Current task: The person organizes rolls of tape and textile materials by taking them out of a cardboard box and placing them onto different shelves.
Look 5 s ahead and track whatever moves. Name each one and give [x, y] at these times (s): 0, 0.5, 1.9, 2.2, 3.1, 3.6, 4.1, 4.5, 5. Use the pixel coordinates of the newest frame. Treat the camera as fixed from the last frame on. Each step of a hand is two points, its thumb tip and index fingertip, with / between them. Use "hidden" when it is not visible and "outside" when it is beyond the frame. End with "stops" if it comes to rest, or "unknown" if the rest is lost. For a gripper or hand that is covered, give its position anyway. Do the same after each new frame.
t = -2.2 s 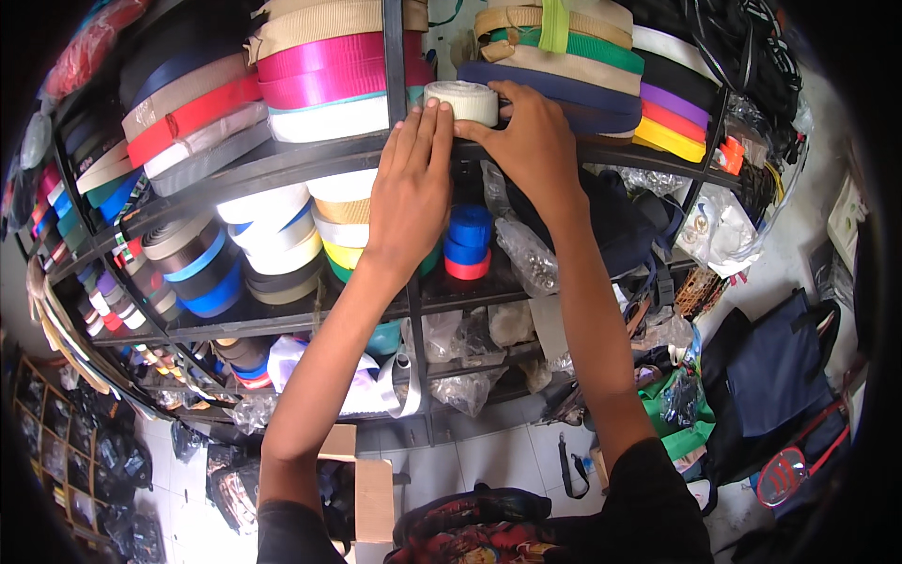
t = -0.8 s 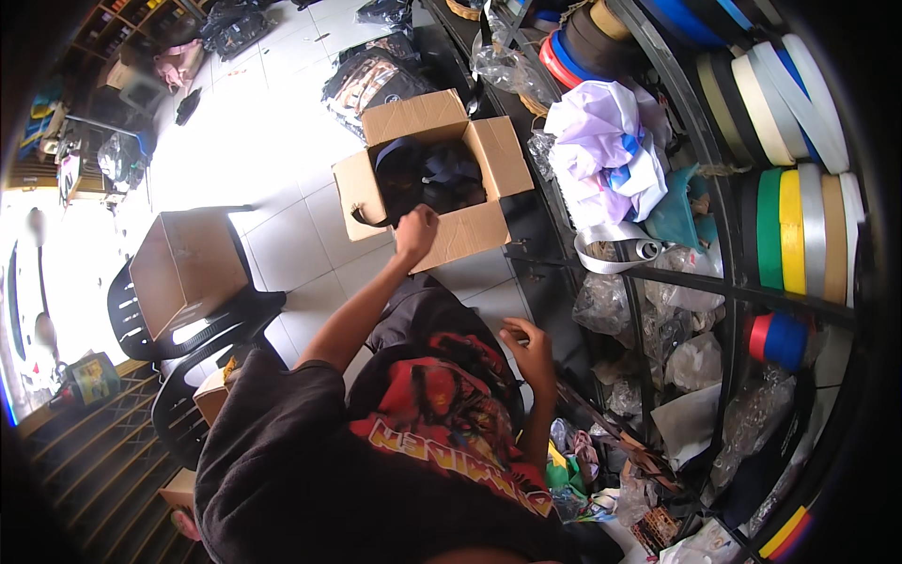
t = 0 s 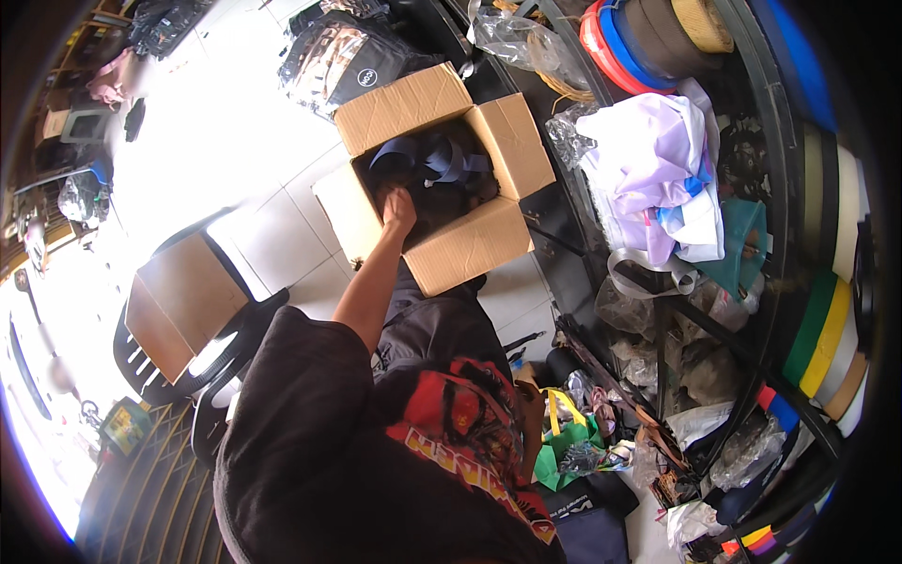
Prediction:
brown webbing roll: hidden hidden hidden hidden hidden hidden [421, 173] [446, 218] [446, 250]
yellow webbing roll: hidden hidden hidden hidden hidden hidden [408, 189] [430, 230] [429, 252]
left hand: [406, 206]/[398, 195] [409, 210]/[408, 206] [401, 193]/[386, 183] [412, 194]/[398, 185] [417, 196]/[421, 192] [412, 193]/[414, 188] [413, 201]/[415, 194] [426, 229]/[428, 235] [433, 263]/[420, 230]
right hand: [516, 389]/[517, 381] [511, 387]/[513, 381] [473, 284]/[477, 276] [420, 207]/[422, 197] [411, 188]/[417, 190] [410, 183]/[420, 184] [407, 180]/[430, 163] [442, 235]/[452, 198] [445, 275]/[450, 227]

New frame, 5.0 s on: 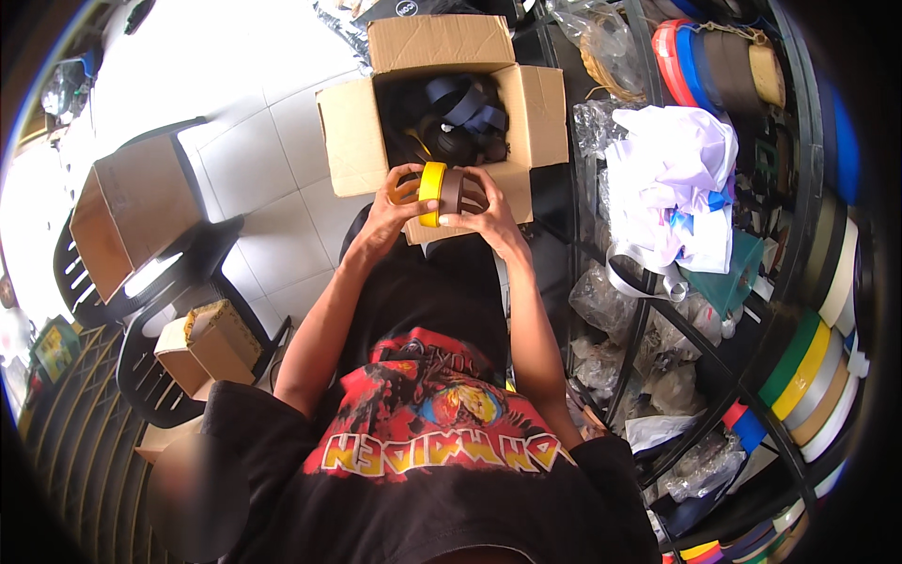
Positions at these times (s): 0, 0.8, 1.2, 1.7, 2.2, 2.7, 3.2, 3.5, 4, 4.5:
brown webbing roll: [451, 195] [564, 190] [658, 221] [550, 206] [564, 260] [647, 361] [626, 404] [621, 421] [571, 449] [562, 436]
yellow webbing roll: [430, 193] [430, 147] [453, 142] [443, 150] [483, 155] stops
left hand: [436, 204]/[424, 168] [442, 148]/[423, 112] [460, 162]/[447, 110] [449, 144]/[448, 124] [537, 261]/[539, 223] [604, 347]/[633, 322] [580, 395]/[653, 355] [581, 418]/[647, 388] [562, 439]/[596, 441] [534, 443]/[577, 426]
right hand: [445, 220]/[458, 173] [561, 227]/[573, 156] [692, 261]/[673, 181] [561, 212]/[562, 187] [559, 265]/[575, 249] [670, 387]/[679, 339] [659, 421]/[667, 374] [638, 448]/[649, 410] [565, 450]/[590, 434] [563, 444]/[576, 423]

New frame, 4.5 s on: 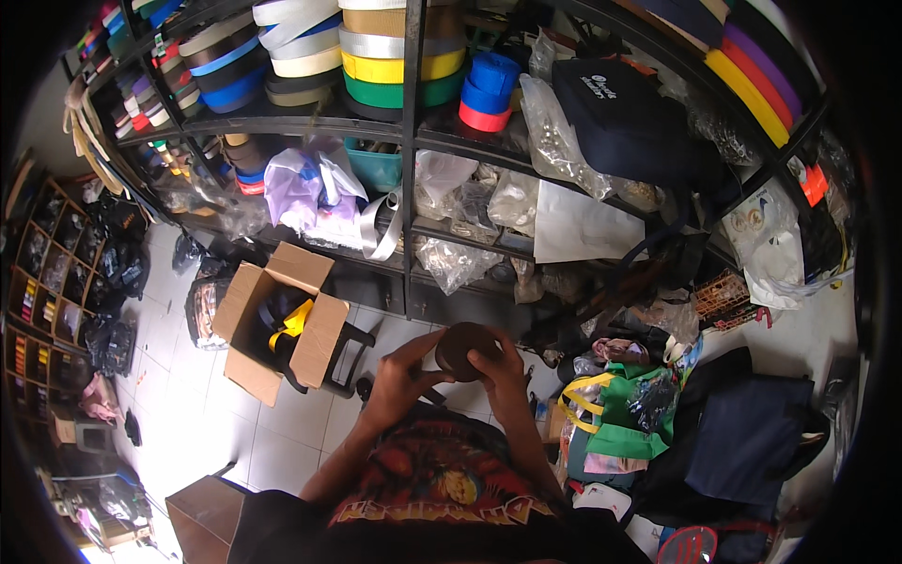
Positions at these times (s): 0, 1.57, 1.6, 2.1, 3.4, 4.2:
brown webbing roll: [467, 351] [398, 319] [399, 322] [432, 339] [416, 343] [409, 335]
left hand: [448, 384]/[442, 331] [358, 332]/[362, 326] [359, 333]/[364, 327] [396, 346]/[397, 341] [382, 356]/[394, 312] [380, 358]/[389, 306]
right hand: [473, 353]/[481, 330] [396, 320]/[408, 300] [398, 321]/[410, 301] [439, 342]/[439, 320] [431, 335]/[428, 319] [424, 317]/[429, 309]

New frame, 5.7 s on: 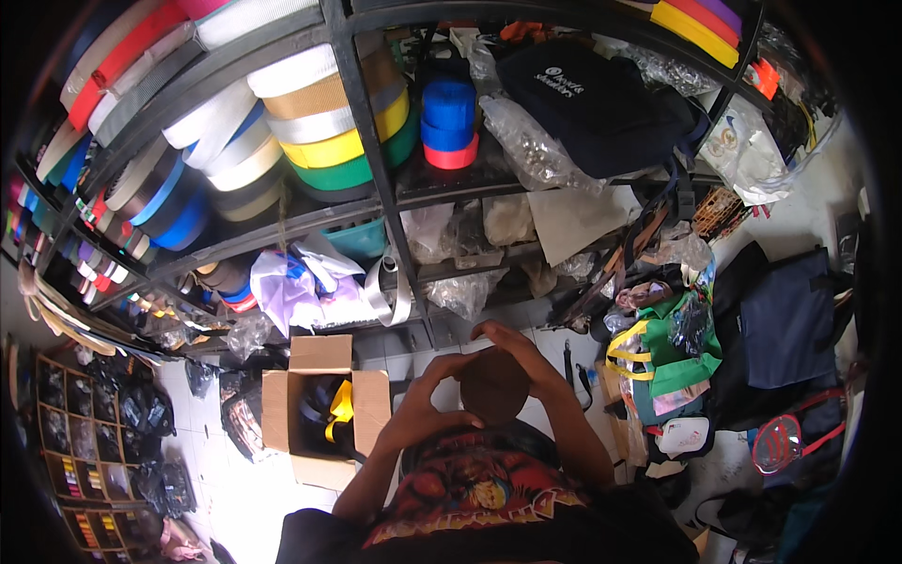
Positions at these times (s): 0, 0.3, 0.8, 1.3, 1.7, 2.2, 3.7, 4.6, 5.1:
brown webbing roll: [493, 385] [461, 340] outside outside outside outside hidden hidden hidden
yellow webbing roll: [342, 403] [342, 403] [342, 403] [342, 403] hidden hidden [350, 394] [273, 439] [193, 405]
left hand: [481, 422]/[474, 356] [463, 377]/[433, 325] outside outside outside [371, 2]/outside [357, 400]/[354, 393] [286, 444]/[275, 439] [200, 421]/[184, 409]
right hand: [491, 333]/[476, 337] [476, 371]/[479, 309] outside outside outside outside [436, 418]/[435, 413] [294, 436]/[283, 423] [206, 414]/[195, 391]

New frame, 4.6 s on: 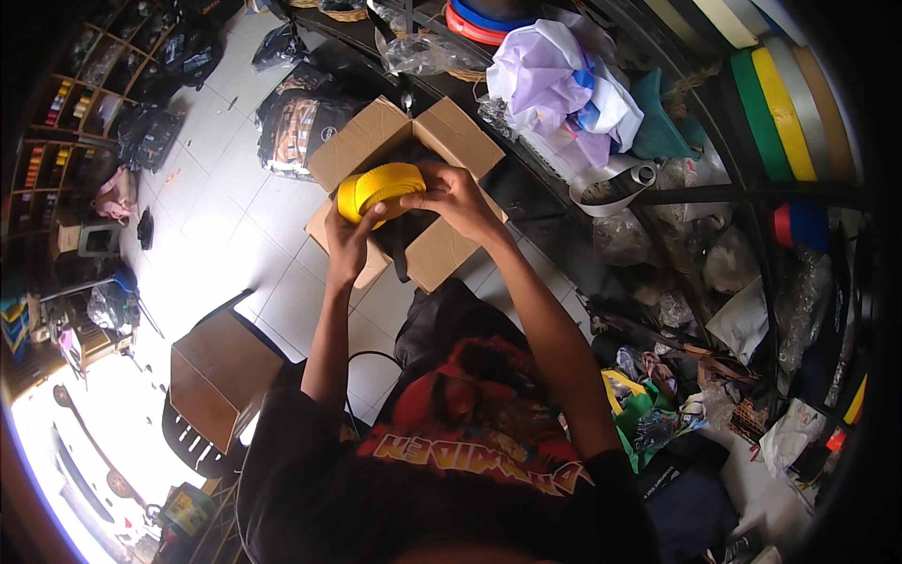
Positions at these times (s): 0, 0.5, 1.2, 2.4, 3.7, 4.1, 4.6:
yellow webbing roll: [383, 190] [378, 65] [854, 337] [668, 351] [643, 339] [660, 366] [721, 426]
left hand: [381, 203]/[367, 183] [370, 100]/[345, 59] [518, 107]/[493, 72] [693, 343]/[704, 311] [654, 326]/[652, 310] [672, 356]/[657, 345] [723, 416]/[714, 398]
right hand: [404, 205]/[400, 177] [405, 101]/[416, 55] [817, 312]/[840, 274] [683, 383]/[710, 344] [678, 345]/[680, 333] [690, 363]/[691, 345] [734, 437]/[737, 417]

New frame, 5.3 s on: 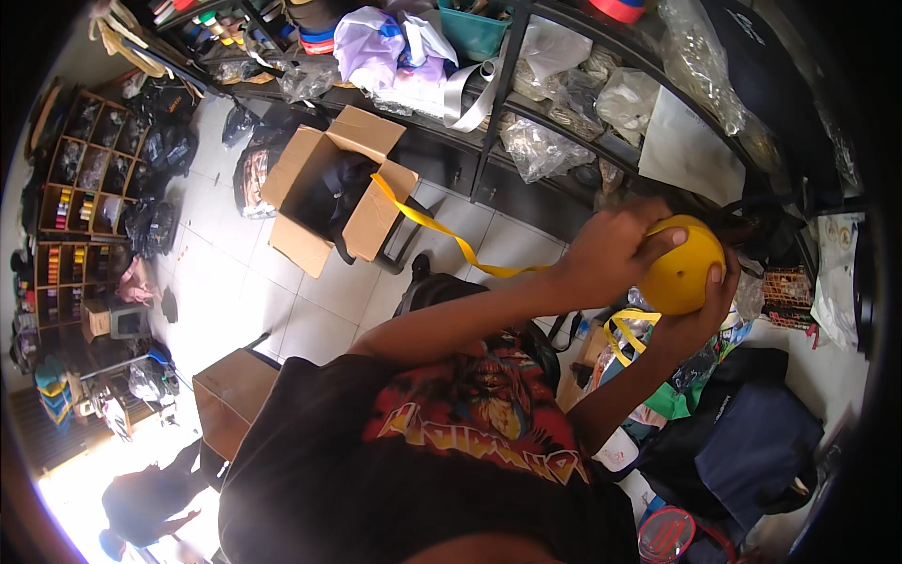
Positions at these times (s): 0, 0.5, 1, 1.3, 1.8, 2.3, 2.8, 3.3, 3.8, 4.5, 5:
yellow webbing roll: [679, 265] [644, 217] [633, 210] [590, 209] [530, 179] [486, 152] [499, 140] [537, 143] [559, 148] [575, 128] [570, 134]
left hand: [681, 238]/[667, 221] [622, 192]/[615, 188] [607, 193]/[593, 198] [570, 177]/[556, 188] [512, 132]/[516, 146] [469, 110]/[476, 132] [481, 96]/[481, 120] [517, 105]/[517, 127] [536, 102]/[536, 137] [537, 96]/[549, 130] [535, 100]/[548, 131]
right hand: [727, 267]/[721, 241] [691, 214]/[681, 199] [678, 202]/[662, 188] [609, 175]/[614, 162] [554, 142]/[565, 138] [497, 113]/[508, 106] [516, 108]/[526, 97] [550, 108]/[560, 101] [583, 111]/[584, 104] [609, 116]/[615, 114] [601, 113]/[601, 114]

